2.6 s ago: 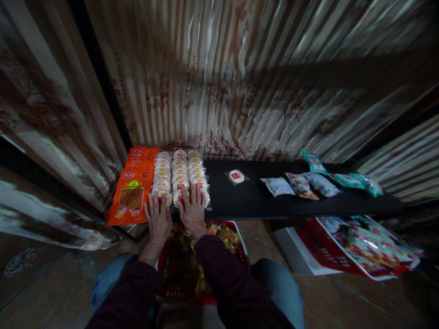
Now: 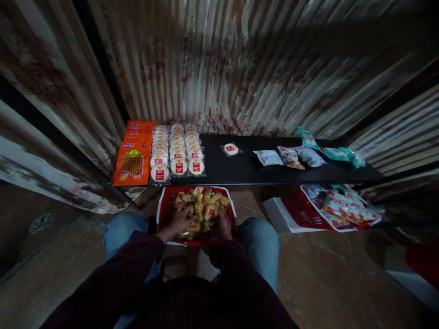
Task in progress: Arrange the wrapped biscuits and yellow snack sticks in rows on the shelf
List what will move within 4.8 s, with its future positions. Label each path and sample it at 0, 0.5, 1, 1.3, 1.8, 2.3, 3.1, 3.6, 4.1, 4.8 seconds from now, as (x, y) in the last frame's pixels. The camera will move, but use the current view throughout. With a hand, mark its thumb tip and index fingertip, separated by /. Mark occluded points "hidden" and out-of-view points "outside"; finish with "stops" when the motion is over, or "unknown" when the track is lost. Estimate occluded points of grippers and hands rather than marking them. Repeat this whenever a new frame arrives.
left hand: (193, 216)/(192, 207) (188, 212)/(190, 205) (188, 198)/(182, 191) (191, 204)/(192, 200) (176, 203)/(176, 200) unknown
right hand: (219, 211)/(215, 211) (216, 212)/(221, 206) (196, 202)/(198, 196) (190, 217)/(190, 209) (206, 210)/(204, 207) (191, 205)/(192, 203) (199, 219)/(196, 209) (199, 215)/(197, 213) (207, 208)/(203, 205) (203, 215)/(200, 216)

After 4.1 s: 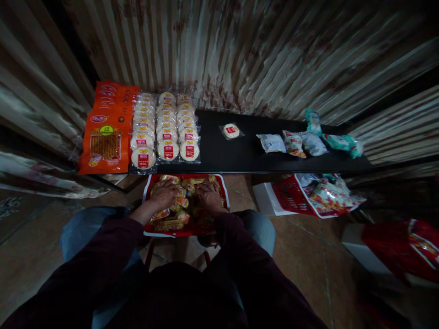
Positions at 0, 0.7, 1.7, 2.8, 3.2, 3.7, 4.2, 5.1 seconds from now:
round white wrapped biscuit with red label: (231, 131) (231, 131) (232, 129) (229, 143) (218, 173) (197, 197) (185, 207) (192, 202)
left hand: (173, 199)/(181, 194) (176, 202)/(181, 195) (201, 189)/(207, 185) (229, 157)/(229, 147) (214, 187)/(220, 180) (188, 205)/(189, 197) (183, 207)/(180, 205) (181, 213)/(180, 201)
right hand: (199, 196)/(194, 192) (195, 204)/(191, 205) (226, 139)/(230, 130) (233, 149)/(231, 142) (223, 178)/(220, 170) (205, 195)/(205, 184) (193, 210)/(191, 203) (196, 208)/(195, 198)

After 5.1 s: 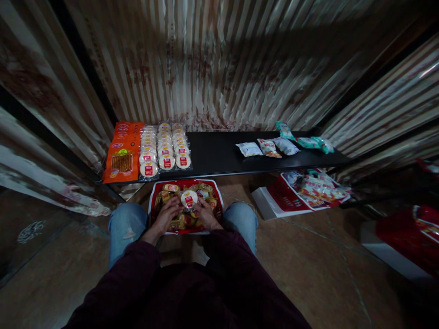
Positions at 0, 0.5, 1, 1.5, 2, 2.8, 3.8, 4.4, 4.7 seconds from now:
round white wrapped biscuit with red label: (189, 199) (182, 202) (180, 200) (182, 200) (185, 199) (190, 194) (189, 164) stops
left hand: (180, 205)/(180, 200) (182, 205)/(181, 201) (176, 203)/(178, 198) (181, 203)/(180, 201) (183, 204)/(179, 200) (183, 199)/(182, 188) (182, 173)/(183, 165) (179, 172)/(181, 165) (183, 173)/(185, 165)
right hand: (192, 204)/(192, 198) (185, 217)/(183, 201) (188, 209)/(185, 202) (186, 209)/(183, 201) (189, 203)/(185, 200) (192, 194)/(191, 188) (191, 167)/(196, 158) (191, 168)/(192, 159) (190, 167)/(192, 157)

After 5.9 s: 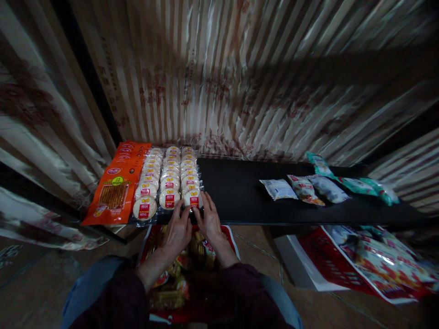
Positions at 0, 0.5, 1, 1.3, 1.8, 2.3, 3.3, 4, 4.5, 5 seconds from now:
left hand: (186, 219)/(192, 206) (185, 220)/(192, 207) (185, 219)/(191, 205) (185, 221)/(192, 207) (185, 222)/(194, 210) (185, 220)/(193, 207) (184, 221)/(192, 207) (179, 226)/(189, 219) (144, 190)/(148, 177) (122, 183)/(121, 174)
right hand: (197, 208)/(201, 193) (198, 210)/(203, 195) (196, 210)/(200, 196) (197, 211)/(201, 196) (197, 214)/(199, 200) (199, 211)/(198, 201) (201, 212)/(199, 200) (197, 218)/(192, 206) (177, 207)/(169, 193) (126, 185)/(123, 176)

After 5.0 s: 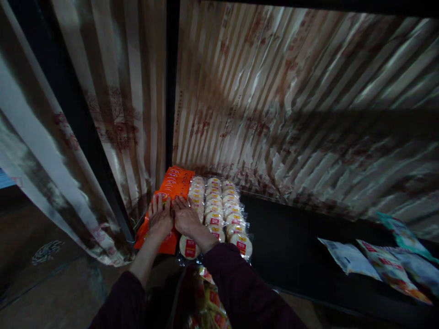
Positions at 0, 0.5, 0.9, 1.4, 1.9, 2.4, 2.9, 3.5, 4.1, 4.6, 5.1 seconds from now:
left hand: (171, 211)/(169, 200) (174, 209)/(168, 198) (176, 208)/(170, 195) (170, 201)/(165, 193) (160, 205)/(157, 196) (158, 206)/(158, 196) (167, 206)/(163, 197) (170, 206)/(164, 198) (175, 207)/(175, 198) (192, 229)/(198, 217) (203, 231)/(201, 215)
right hand: (176, 215)/(172, 203) (174, 192)/(174, 184) (174, 182)/(174, 177) (174, 175)/(175, 167) (164, 222)/(166, 212) (162, 230)/(166, 219) (177, 254)/(177, 233) (182, 257)/(181, 237) (186, 235)/(190, 216) (222, 251)/(224, 232) (227, 243)/(237, 230)

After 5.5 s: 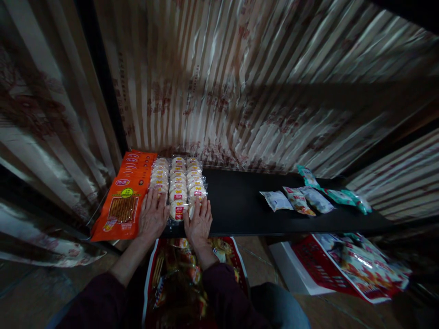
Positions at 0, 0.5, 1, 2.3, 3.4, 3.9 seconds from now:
left hand: (167, 207)/(165, 193) (169, 206)/(166, 191) (169, 206)/(168, 192) (178, 215)/(178, 201) stops
right hand: (187, 210)/(198, 198) (185, 211)/(197, 197) (190, 209)/(197, 196) (191, 210)/(200, 197) (199, 200)/(200, 190) (220, 235)/(219, 221)

